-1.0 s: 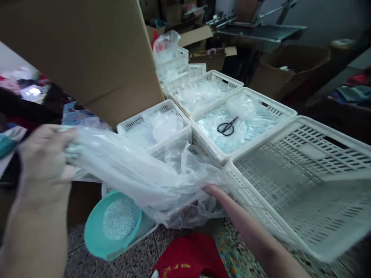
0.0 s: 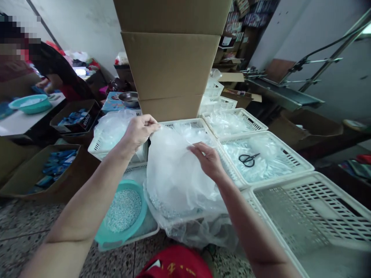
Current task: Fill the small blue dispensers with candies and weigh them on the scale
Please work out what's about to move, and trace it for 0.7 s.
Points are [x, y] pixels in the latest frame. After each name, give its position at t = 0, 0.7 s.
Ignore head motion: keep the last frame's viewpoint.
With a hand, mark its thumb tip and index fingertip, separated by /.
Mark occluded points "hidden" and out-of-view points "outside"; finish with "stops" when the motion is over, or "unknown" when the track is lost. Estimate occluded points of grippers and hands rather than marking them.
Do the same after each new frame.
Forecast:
left hand: [165, 128]/[161, 131] [155, 134]/[151, 139]

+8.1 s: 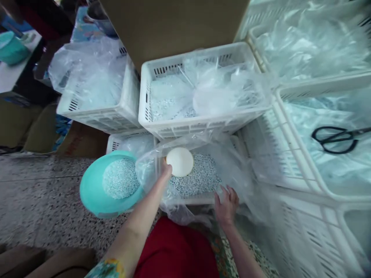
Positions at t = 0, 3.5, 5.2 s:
yellow bowl: [180, 162] [146, 172] [200, 177]
large clear bag of candies: [197, 174] [191, 172] [191, 168]
left hand: [172, 163]/[168, 154] [153, 187]/[134, 167] [186, 180]/[191, 175]
right hand: [217, 191]/[220, 185] [180, 206]/[179, 200] [234, 178]/[243, 174]

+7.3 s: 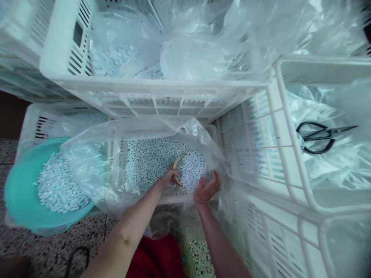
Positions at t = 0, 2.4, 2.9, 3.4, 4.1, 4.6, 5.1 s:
yellow bowl: [188, 170] outside [144, 150] [185, 169] [147, 180] outside outside
large clear bag of candies: [157, 164] [107, 187] [160, 167] [156, 163] [157, 165] [154, 171] [154, 171]
left hand: [178, 175]/[179, 163] outside [147, 163]/[147, 144] [176, 173]/[175, 162] [119, 194]/[135, 173] outside outside
right hand: [203, 177]/[212, 172] [19, 234]/[47, 207] [182, 186]/[192, 178] [184, 182]/[200, 174] [189, 197]/[208, 187] [26, 242]/[47, 211] [42, 191]/[68, 166]

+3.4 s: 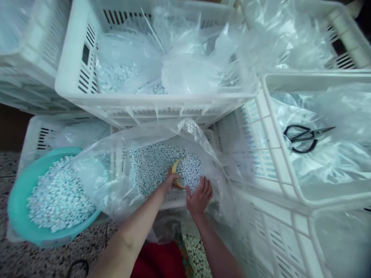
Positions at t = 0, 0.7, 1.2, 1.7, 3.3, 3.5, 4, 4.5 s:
yellow bowl: [187, 172] [153, 185] outside outside outside outside outside [153, 200]
large clear bag of candies: [159, 168] [160, 170] [158, 176] stops
left hand: [179, 177]/[177, 166] [129, 200]/[141, 179] outside outside outside outside outside [134, 212]/[104, 166]
right hand: [187, 185]/[202, 177] [193, 199]/[210, 188] [39, 253]/[58, 221] [51, 202]/[75, 176] [48, 207]/[70, 182] [51, 205]/[71, 182] [25, 263]/[39, 233] outside

